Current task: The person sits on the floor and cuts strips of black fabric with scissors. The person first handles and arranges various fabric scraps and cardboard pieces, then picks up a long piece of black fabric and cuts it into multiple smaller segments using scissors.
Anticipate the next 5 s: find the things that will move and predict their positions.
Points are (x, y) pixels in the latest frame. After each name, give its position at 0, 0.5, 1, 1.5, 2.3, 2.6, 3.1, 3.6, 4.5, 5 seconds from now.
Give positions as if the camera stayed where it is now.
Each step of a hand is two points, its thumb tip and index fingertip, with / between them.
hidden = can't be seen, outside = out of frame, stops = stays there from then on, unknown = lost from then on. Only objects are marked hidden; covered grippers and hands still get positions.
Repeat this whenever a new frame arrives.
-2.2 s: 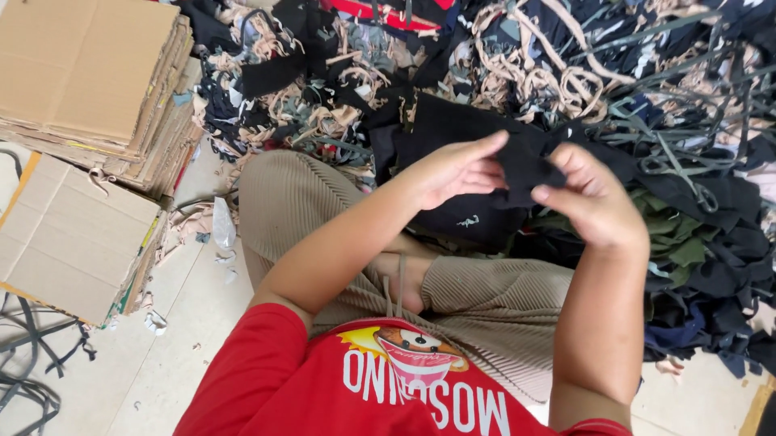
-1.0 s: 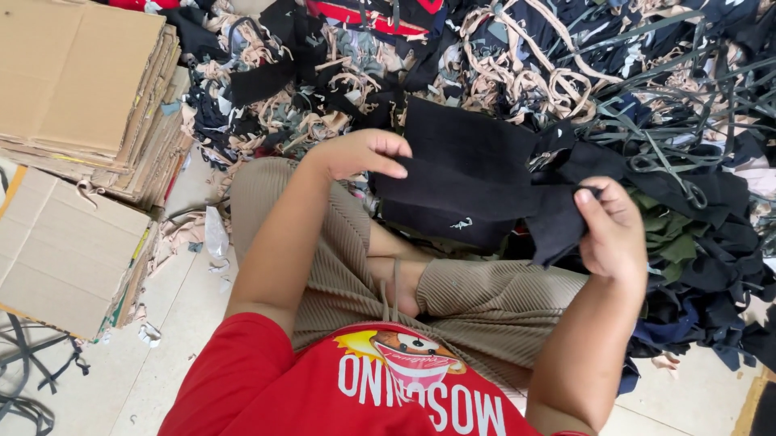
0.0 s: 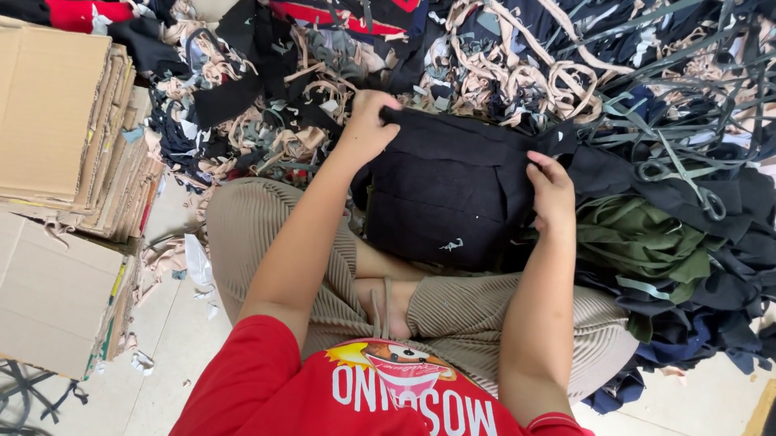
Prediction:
tiny pale fabric scrap: (452, 245) (452, 245) (452, 245) (452, 245) (452, 245) (452, 245) (452, 245) (480, 247) hidden hidden
left hand: (393, 127)/(397, 109) (406, 113)/(420, 93) (390, 154)/(385, 113) (394, 144)/(387, 107) (496, 248)/(506, 230) (492, 220)/(500, 195) (441, 171)/(436, 138) (458, 206)/(459, 171) (444, 178)/(444, 145) (167, 146)/(126, 118)
right hand: (531, 165)/(531, 153) (535, 170)/(538, 147) (520, 195)/(536, 163) (513, 195)/(536, 175) (523, 166)/(526, 168) (534, 165)/(536, 157) (482, 176)/(494, 150) (482, 253)/(488, 247) (450, 175)/(476, 147) (173, 143)/(144, 114)

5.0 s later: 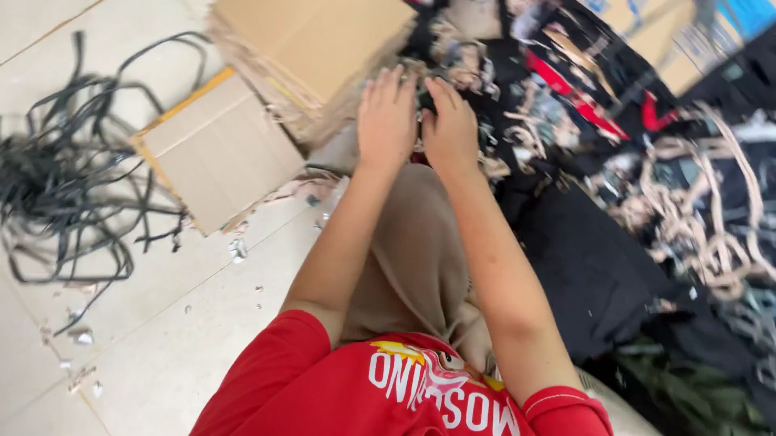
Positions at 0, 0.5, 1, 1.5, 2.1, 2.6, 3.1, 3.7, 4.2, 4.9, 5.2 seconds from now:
brown cardboard sheet: (313, 30) (359, 33) (623, 228) (572, 269) (565, 269) (566, 268) (582, 265) stops
left hand: (417, 110)/(411, 75) (368, 105)/(380, 84) (563, 208)/(556, 182) (533, 229)/(532, 228) (529, 222)/(526, 228) (531, 221)/(528, 228) (590, 264)/(609, 237) (581, 261)/(595, 234) (592, 284)/(617, 255) (668, 364)/(677, 356) outside
right hand: (428, 112)/(428, 81) (507, 70)/(458, 64) (677, 267)/(677, 244) (626, 306)/(634, 296) (621, 307)/(631, 298) (619, 307)/(629, 299) (601, 264)/(628, 251) (588, 258)/(615, 246) (659, 294)/(687, 284) (775, 390)/outside outside

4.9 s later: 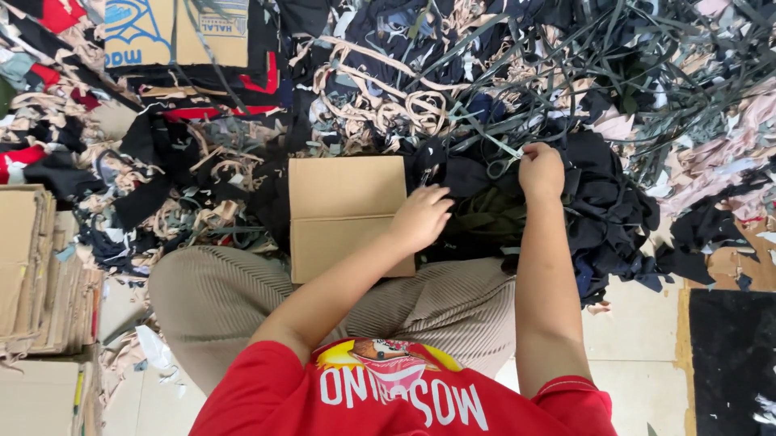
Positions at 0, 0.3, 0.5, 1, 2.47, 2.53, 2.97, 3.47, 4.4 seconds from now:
metal scissors: (509, 150) (509, 150) (509, 150) (509, 150) (509, 150) (509, 150) (509, 150) (496, 145) (657, 173)
long black fabric piece: (588, 176) (597, 167) (587, 156) (656, 142) (514, 52) (501, 59) (478, 200) (458, 203) (493, 175)
left hand: (452, 213)/(454, 202) (542, 161)/(547, 152) (568, 183)/(572, 167) (578, 166)/(580, 156) unknown
right hand: (526, 158)/(526, 152) (552, 152)/(546, 144) (608, 152)/(606, 143) (733, 100)/(732, 106) (704, 100)/(694, 78) (702, 100)/(690, 84) (686, 181)/(672, 180) (491, 152)/(524, 143) (681, 165)/(670, 162)

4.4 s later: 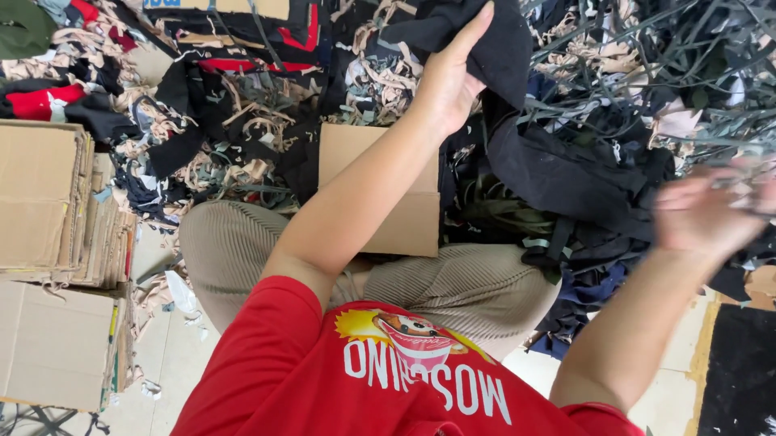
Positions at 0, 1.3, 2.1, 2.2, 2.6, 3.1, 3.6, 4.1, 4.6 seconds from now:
metal scissors: (734, 182) (661, 227) (575, 186) (553, 179) (557, 142) (506, 181) (464, 237) stops
long black fabric piece: (546, 163) (575, 156) (582, 151) (588, 152) (544, 136) (536, 157) (540, 165) (543, 160) (560, 162)
left hand: (490, 19)/(493, 3) (483, 171)/(480, 180) (482, 163)/(483, 165) (477, 150)/(478, 153) (351, 81)/(323, 68) (321, 211)/(330, 199) (325, 205)/(329, 187) (322, 191)/(329, 171) (460, 197)/(457, 199)
right hand: (763, 176)/(752, 171) (635, 225)/(661, 238) (541, 198)/(560, 188) (521, 200)/(558, 177) (550, 159)/(562, 143) (509, 207)/(507, 175) (469, 241)/(452, 246) (455, 239)/(452, 247) (461, 247)/(461, 249)

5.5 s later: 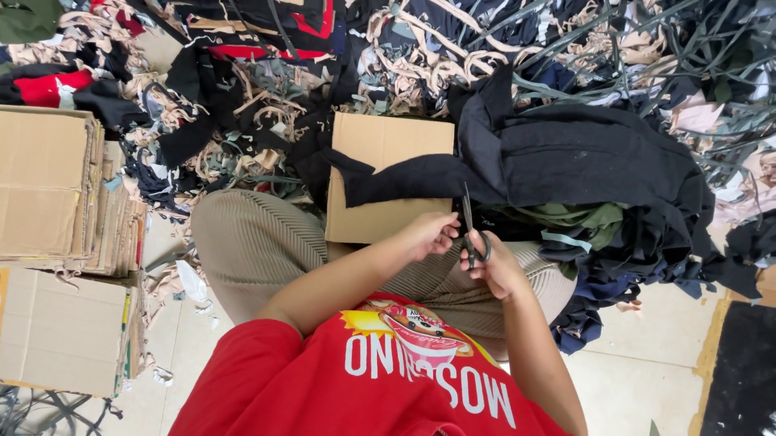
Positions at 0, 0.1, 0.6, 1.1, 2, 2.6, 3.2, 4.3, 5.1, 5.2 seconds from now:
metal scissors: (469, 226) (472, 229) (468, 217) (472, 224) (468, 214) (474, 213) (470, 205) (450, 207) (463, 205) (480, 198)
angular black fabric segment: hidden hidden hidden hidden hidden hidden hidden (389, 197) (353, 190) (353, 190)
left hand: (458, 212)/(458, 224) (468, 211)/(465, 219) (456, 195)/(450, 198) (465, 188)/(462, 197) (453, 190)/(447, 198) (472, 189)/(460, 209) (460, 202)/(448, 217) (437, 240)/(413, 241) (461, 211)/(457, 212) (458, 188)/(459, 184)
right hand: (472, 228)/(466, 235) (472, 237)/(468, 242) (467, 225)/(464, 229) (474, 229)/(466, 234) (465, 223)/(465, 227) (479, 229)/(472, 224) (479, 221)/(463, 216) (449, 226)/(447, 216) (481, 215)/(464, 235) (490, 223)/(477, 218)

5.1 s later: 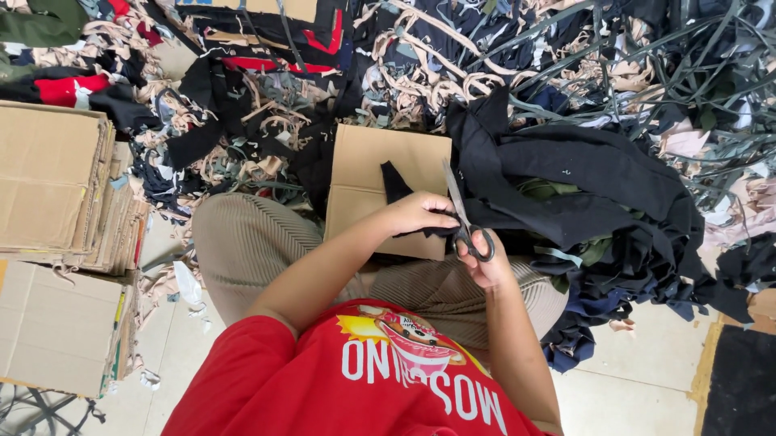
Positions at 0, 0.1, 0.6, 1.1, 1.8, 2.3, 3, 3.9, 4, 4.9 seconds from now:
metal scissors: (462, 217) (478, 210) (580, 226) (608, 226) (527, 185) (500, 166) (578, 188) (481, 211) (482, 212) (514, 214)
left hand: (459, 222)/(456, 224) (457, 200)/(458, 196) (429, 152)/(435, 145) (378, 181)/(377, 166) (328, 124)/(335, 142) (322, 161)/(315, 158) (475, 184)/(477, 180) (477, 197)/(479, 189) (481, 194)/(480, 189) (474, 214)/(481, 210)
right hand: (479, 227)/(462, 247) (488, 234)/(475, 230) (556, 205)/(550, 216) (560, 211)/(583, 222) (508, 204)/(524, 188) (485, 188)/(497, 175) (541, 195)/(556, 182) (470, 227)/(469, 220) (469, 230)/(469, 222) (525, 235)/(502, 218)

